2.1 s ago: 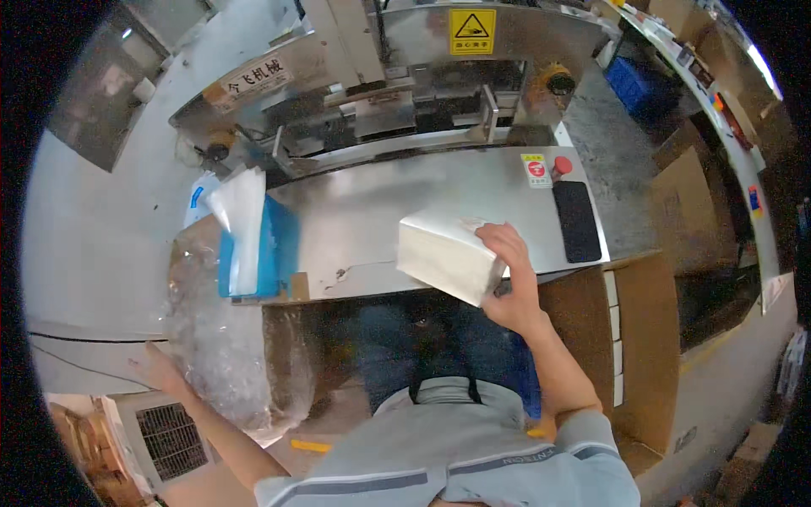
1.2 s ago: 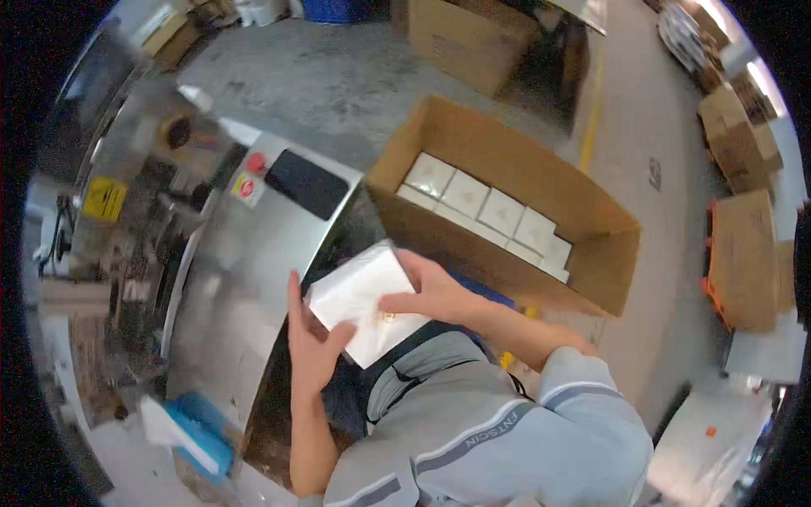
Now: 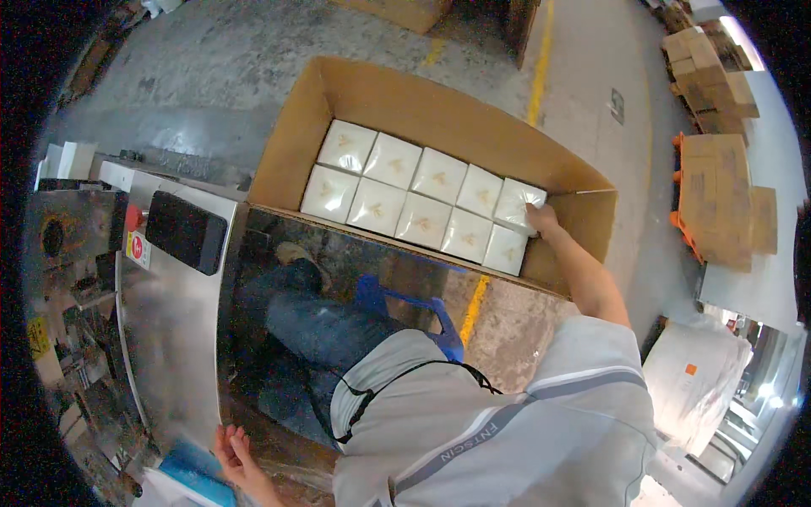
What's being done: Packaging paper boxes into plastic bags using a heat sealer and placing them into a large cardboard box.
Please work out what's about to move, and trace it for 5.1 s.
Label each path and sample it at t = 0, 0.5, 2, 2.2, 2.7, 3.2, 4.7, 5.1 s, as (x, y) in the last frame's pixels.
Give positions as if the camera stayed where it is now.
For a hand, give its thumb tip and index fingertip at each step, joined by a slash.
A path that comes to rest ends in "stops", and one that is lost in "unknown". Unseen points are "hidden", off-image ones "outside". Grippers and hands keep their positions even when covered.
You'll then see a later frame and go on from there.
wrapped white napkin pack: (520, 205) (501, 213) stops
clear plastic bag: hidden hidden (207, 482) (197, 477) (242, 465) (191, 440) (140, 395) (142, 393)
left hand: (236, 441)/(225, 428) (203, 497)/(195, 492) (205, 471)/(210, 463) (201, 469)/(182, 465) (262, 493)/(258, 487) (190, 454)/(193, 450) (191, 394)/(173, 398) (184, 407)/(169, 422)
right hand: (530, 207)/(540, 208) (497, 196)/(498, 202) (182, 472)/(178, 462) (204, 462)/(197, 457) (267, 471)/(264, 466) (178, 400)/(179, 393) (120, 363)/(104, 353) (111, 361)/(101, 349)

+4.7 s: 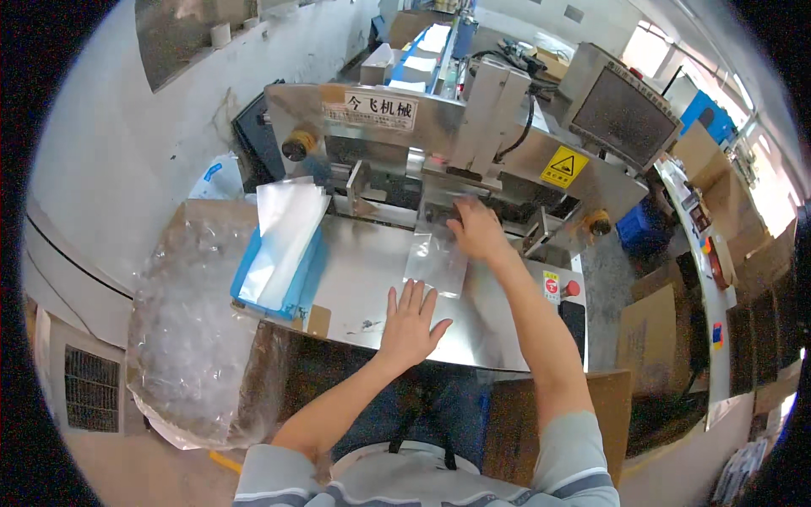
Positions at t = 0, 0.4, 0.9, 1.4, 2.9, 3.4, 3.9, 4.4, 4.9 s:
white napkin stack with gold logo: hidden hidden (445, 246) (445, 246) (488, 343) (487, 367) (578, 430) (567, 466) (560, 392)
clear plastic bag: (438, 247) (439, 251) (445, 247) (445, 247) (490, 343) (489, 368) (580, 431) (568, 466) (561, 392)
left hand: (451, 323)/(435, 292) (443, 313)/(416, 281) (431, 305)/(396, 275) (422, 278)/(396, 257) (140, 294)/(117, 291) (474, 362)/(455, 324) (503, 381)/(508, 341) (475, 343)/(480, 315) (478, 349)/(482, 320)
right hand: (457, 225)/(463, 204) (459, 213)/(465, 199) (483, 232)/(484, 217) (489, 296)/(491, 280) (497, 367)/(509, 338) (508, 423)/(518, 406) (569, 442)/(578, 429) (574, 468)/(564, 470) (553, 394)/(562, 379)

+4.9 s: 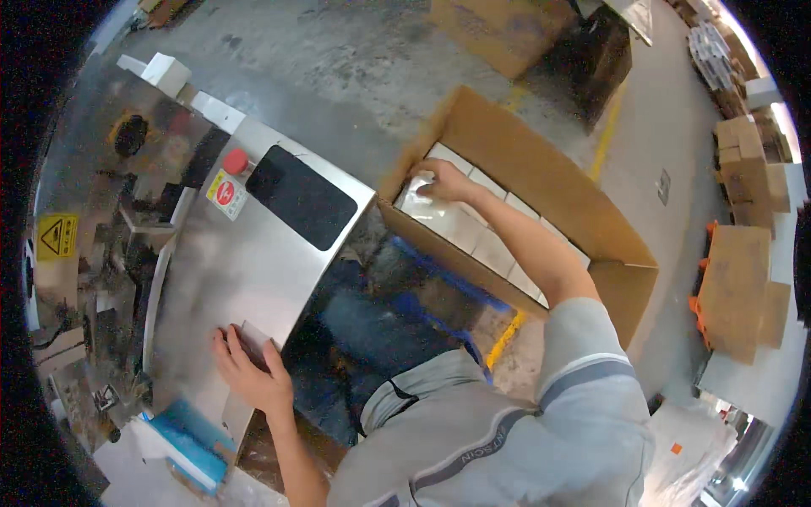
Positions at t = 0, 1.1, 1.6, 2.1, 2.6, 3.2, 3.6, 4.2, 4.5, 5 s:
clear plastic bag: hidden (178, 430) (162, 437) (214, 470) (226, 443) (242, 431) (173, 330) (153, 312) (160, 321) (163, 324)
left hand: (267, 344)/(233, 330) (163, 448)/(162, 451) (151, 457)/(150, 454) (208, 474)/(201, 461) (235, 445)/(209, 432) (238, 449)/(234, 437) (160, 340)/(169, 336) (146, 310)/(132, 308) (229, 360)/(200, 358) (229, 360)/(201, 360)
right hand: (426, 195)/(416, 172) (417, 208)/(420, 206) (310, 293)/(307, 285) (216, 453)/(202, 444) (246, 428)/(242, 425) (276, 412)/(275, 398) (172, 295)/(178, 288) (154, 300)/(139, 284) stops

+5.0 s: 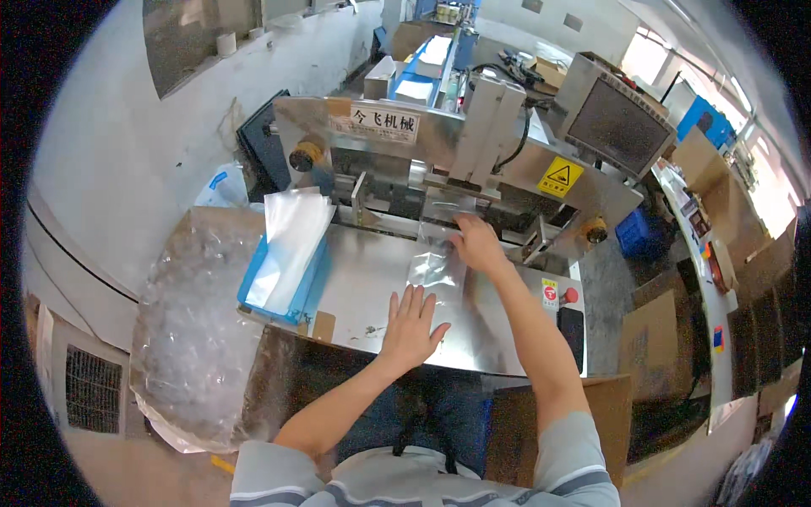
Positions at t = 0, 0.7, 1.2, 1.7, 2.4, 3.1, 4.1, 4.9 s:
white napkin stack with gold logo: hidden hidden (445, 256) (445, 256) (442, 279) (469, 329) (467, 352) (486, 357)
clear plastic bag: (440, 250) (442, 257) (444, 254) (446, 259) (443, 279) (470, 329) (468, 349) (487, 353)
left hand: (449, 327)/(433, 298) (444, 321)/(423, 289) (431, 311)/(400, 282) (426, 303)/(399, 277) (436, 288)/(416, 263) (427, 228)/(425, 227) (472, 367)/(448, 326) (485, 357)/(470, 335)
right hand: (459, 239)/(463, 222) (464, 224)/(467, 212) (467, 222)/(469, 207) (485, 293)/(485, 280) (470, 292)/(481, 271) (467, 368)/(502, 316) (480, 364)/(508, 329) (516, 347)/(513, 338)

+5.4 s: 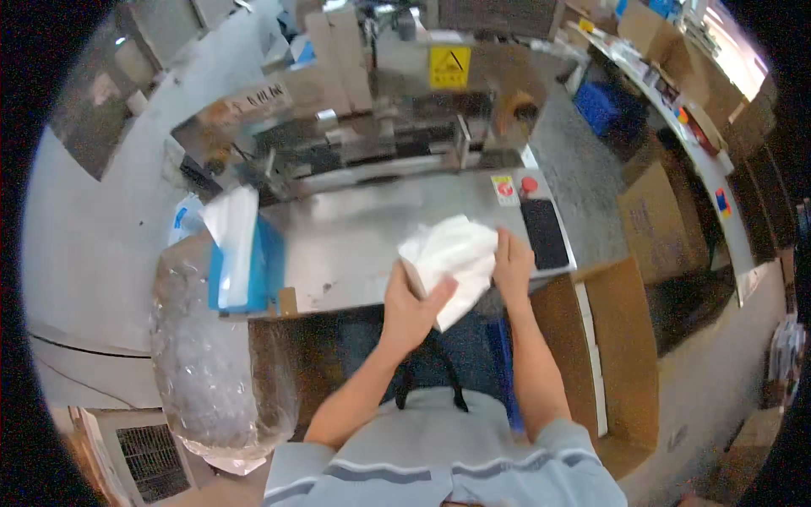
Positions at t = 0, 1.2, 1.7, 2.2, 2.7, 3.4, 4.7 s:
white napkin stack with gold logo: (449, 266) (414, 291) (467, 264) (432, 258) (414, 279) (444, 326) outside
clear plastic bag: (444, 266) (395, 274) (179, 327) hidden hidden hidden hidden
left hand: (454, 281)/(425, 255) (399, 298)/(393, 278) (151, 317)/(167, 306) (218, 311)/(214, 305) (392, 271)/(395, 253) (430, 330)/(396, 268) (231, 96)/(214, 91)
right hand: (503, 232)/(497, 242) (464, 292)/(451, 260) (505, 268)/(505, 242) (446, 288)/(480, 239) (451, 328)/(434, 304) (468, 317)/(478, 263) outside

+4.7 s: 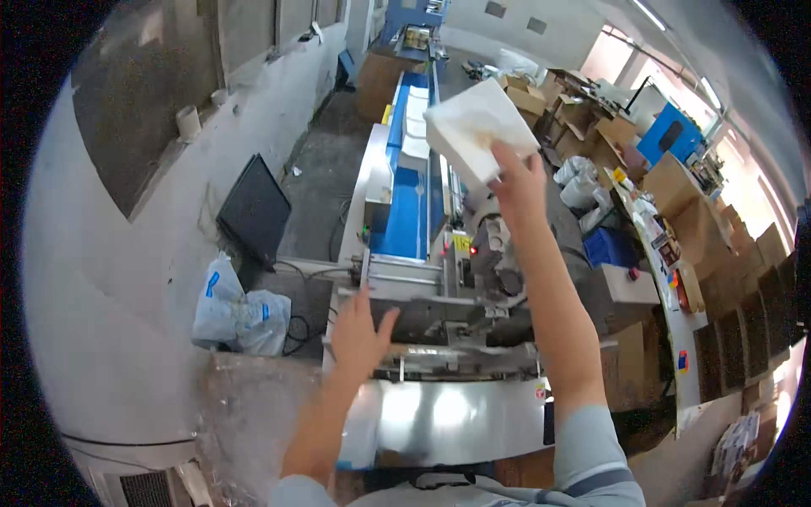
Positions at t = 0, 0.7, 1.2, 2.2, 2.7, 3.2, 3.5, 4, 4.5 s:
white napkin stack with gold logo: (482, 132) (415, 171) (416, 184) (418, 177) stops
white napkin stack with gold logo: hidden hidden hidden hidden (571, 284) (555, 292) (596, 294) (732, 288) (493, 307)
left hand: (397, 315)/(368, 286) (395, 333)/(381, 305) (395, 338)/(384, 310) (387, 321)/(371, 309) (348, 302)/(338, 311) (319, 307)/(309, 320) (320, 313)/(309, 313) (426, 282)/(417, 278) (472, 310)/(416, 265)
right hand: (501, 147)/(516, 140) (420, 174)/(428, 177) (422, 186)/(430, 198) (637, 40)/(622, 28) (621, 302)/(617, 304) (548, 291)/(547, 288) (583, 298)/(597, 296) (733, 278)/(716, 254) (495, 286)/(502, 235)

